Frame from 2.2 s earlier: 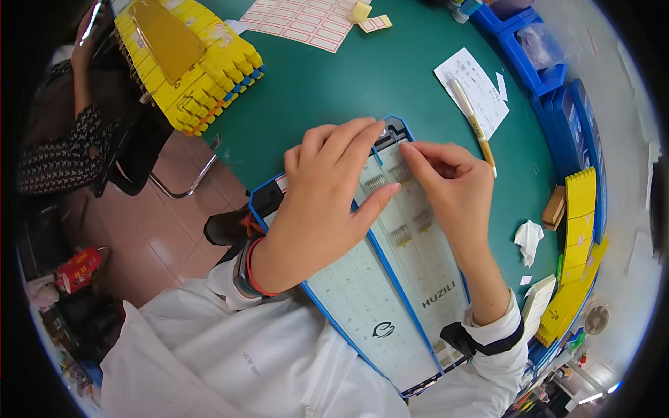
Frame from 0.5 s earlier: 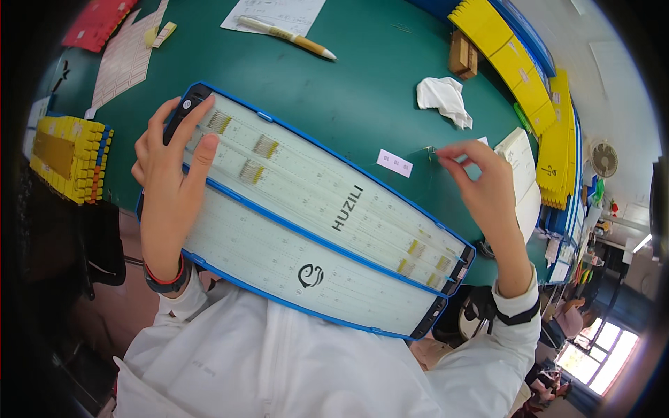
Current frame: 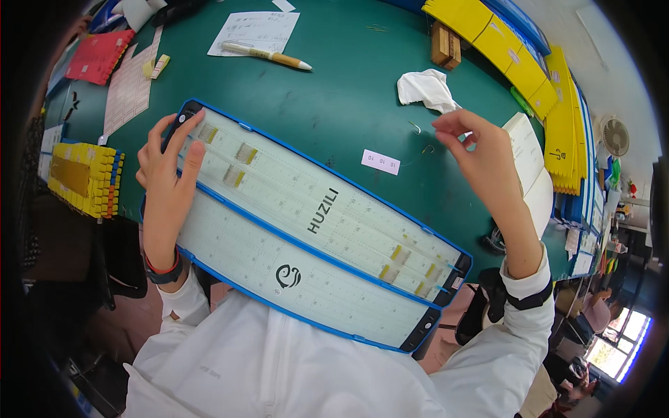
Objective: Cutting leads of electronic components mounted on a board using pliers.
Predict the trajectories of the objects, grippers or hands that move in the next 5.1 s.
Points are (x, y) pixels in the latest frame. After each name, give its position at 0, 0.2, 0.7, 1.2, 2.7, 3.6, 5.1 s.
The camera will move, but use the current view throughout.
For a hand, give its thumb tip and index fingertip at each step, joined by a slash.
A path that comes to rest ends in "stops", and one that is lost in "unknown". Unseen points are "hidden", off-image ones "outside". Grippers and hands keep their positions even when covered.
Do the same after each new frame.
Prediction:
black-handled pliers: (493, 241) (493, 241) (493, 241) (493, 241) (460, 249) (459, 250) (456, 240)
left hand: (201, 142)/(197, 119) (203, 149)/(198, 122) (219, 166)/(195, 115) (391, 308)/(395, 240) (378, 290)/(386, 234) (377, 290)/(385, 233) unknown
right hand: (442, 137)/(439, 123) (426, 128)/(427, 113) (470, 198)/(462, 169) (435, 239)/(437, 203) (514, 238)/(493, 238) (512, 238)/(493, 242) (507, 230)/(486, 230)

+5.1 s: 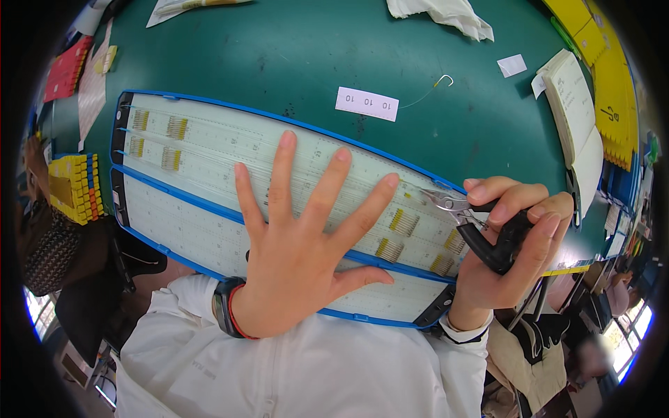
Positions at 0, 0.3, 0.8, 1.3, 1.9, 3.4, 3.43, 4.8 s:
black-handled pliers: (482, 227) (483, 225) (489, 237) (487, 238) (482, 238) hidden hidden (559, 207)
blue HUZILI fishing rig case: (285, 216) (285, 216) (285, 216) (285, 216) (285, 216) (285, 216) (285, 216) (267, 224)
right hand: (559, 222)/(529, 217) (559, 218)/(534, 212) (563, 224)/(541, 227) (563, 227)/(540, 229) (562, 227)/(536, 228) (498, 156)/(499, 136) (494, 139)/(495, 121) (488, 228)/(502, 208)

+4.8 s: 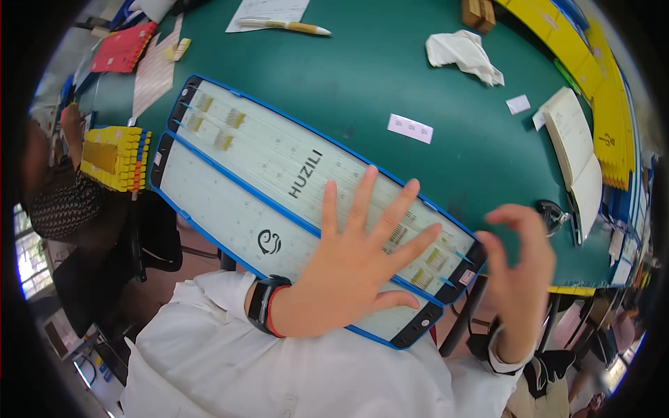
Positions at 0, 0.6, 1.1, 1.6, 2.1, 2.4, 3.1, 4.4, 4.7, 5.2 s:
black-handled pliers: (551, 216) (548, 233) (508, 235) (509, 244) (508, 245) (508, 244) (506, 243) (517, 239) stops
blue HUZILI fishing rig case: (298, 214) (319, 219) stops
left hand: (414, 298)/(431, 232) (417, 279)/(435, 211) unknown
right hand: (489, 240)/(499, 219) (564, 255)/(577, 215) (564, 236)/(544, 222) (572, 245)/(548, 236) (571, 245)/(547, 239) (571, 242)/(546, 236) (569, 237)/(544, 232) (566, 267)/(582, 247) (583, 307)/(587, 301) (577, 295)/(578, 297)

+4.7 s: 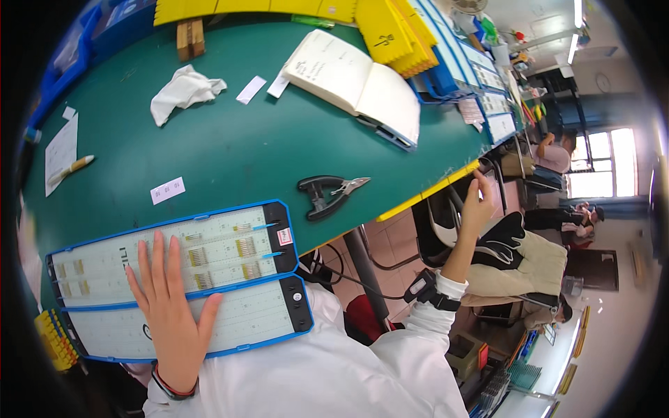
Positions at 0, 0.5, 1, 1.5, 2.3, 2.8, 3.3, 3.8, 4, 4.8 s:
blue HUZILI fishing rig case: (170, 294) (170, 294) (170, 294) (170, 294) (170, 294) (170, 294) (139, 293) (158, 286) (172, 289) (172, 289)
left hand: (211, 293)/(171, 241) (213, 289)/(169, 240) (212, 289)/(168, 241) (231, 325)/(200, 265) (117, 300)/(134, 311) (178, 325)/(181, 321) (73, 287)/(52, 281) (87, 276)/(62, 269) stops
right hand: (476, 180)/(477, 172) (465, 176)/(467, 176) (469, 169)/(467, 168) (423, 252)/(429, 255) (339, 82)/(340, 79) (199, 313)/(168, 306) (79, 158)/(85, 148) (73, 244)/(79, 237) stops

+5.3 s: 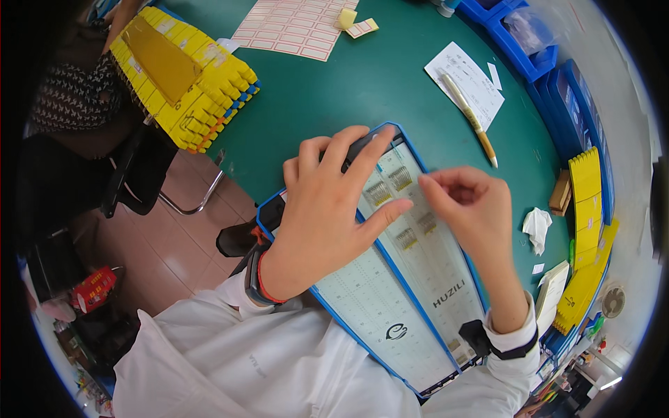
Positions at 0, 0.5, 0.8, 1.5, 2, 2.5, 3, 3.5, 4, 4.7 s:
black-handled pliers: (498, 344) (498, 344) (498, 344) (498, 344) (498, 344) (513, 356) (497, 341) (493, 345) stops
fishing hook on thin line: hidden hidden (500, 261) (480, 292) (464, 315) stops
left hand: (392, 205)/(387, 137) (391, 209)/(387, 149) (378, 180)/(375, 130) (424, 264)/(445, 198) (421, 356)/(453, 311) (420, 349)/(458, 303) (423, 349)/(452, 304) (419, 348)/(450, 304) stops
right hand: (428, 180)/(430, 185) (517, 276)/(526, 258) (506, 266)/(509, 260) (478, 323)/(489, 317) (482, 349)/(508, 323) (501, 359)/(528, 344) (518, 347)/(516, 340) (518, 343)/(513, 344) stops

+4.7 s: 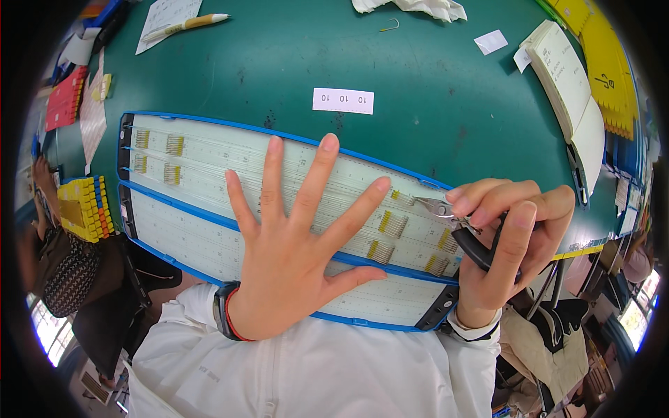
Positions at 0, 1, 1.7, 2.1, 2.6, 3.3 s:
black-handled pliers: (471, 230) (567, 205) (549, 201) (538, 200) stops
left hand: (376, 273)/(373, 191) (376, 270)/(377, 187) (388, 264)/(394, 180) (375, 273)/(374, 189) (379, 276)/(375, 189) (418, 298)/(432, 221)
right hand: (520, 206)/(523, 206) (545, 183)/(560, 174) (457, 52)/(442, 45) (468, 48)/(471, 40) (514, 100)/(502, 70) (488, 219)/(489, 176)

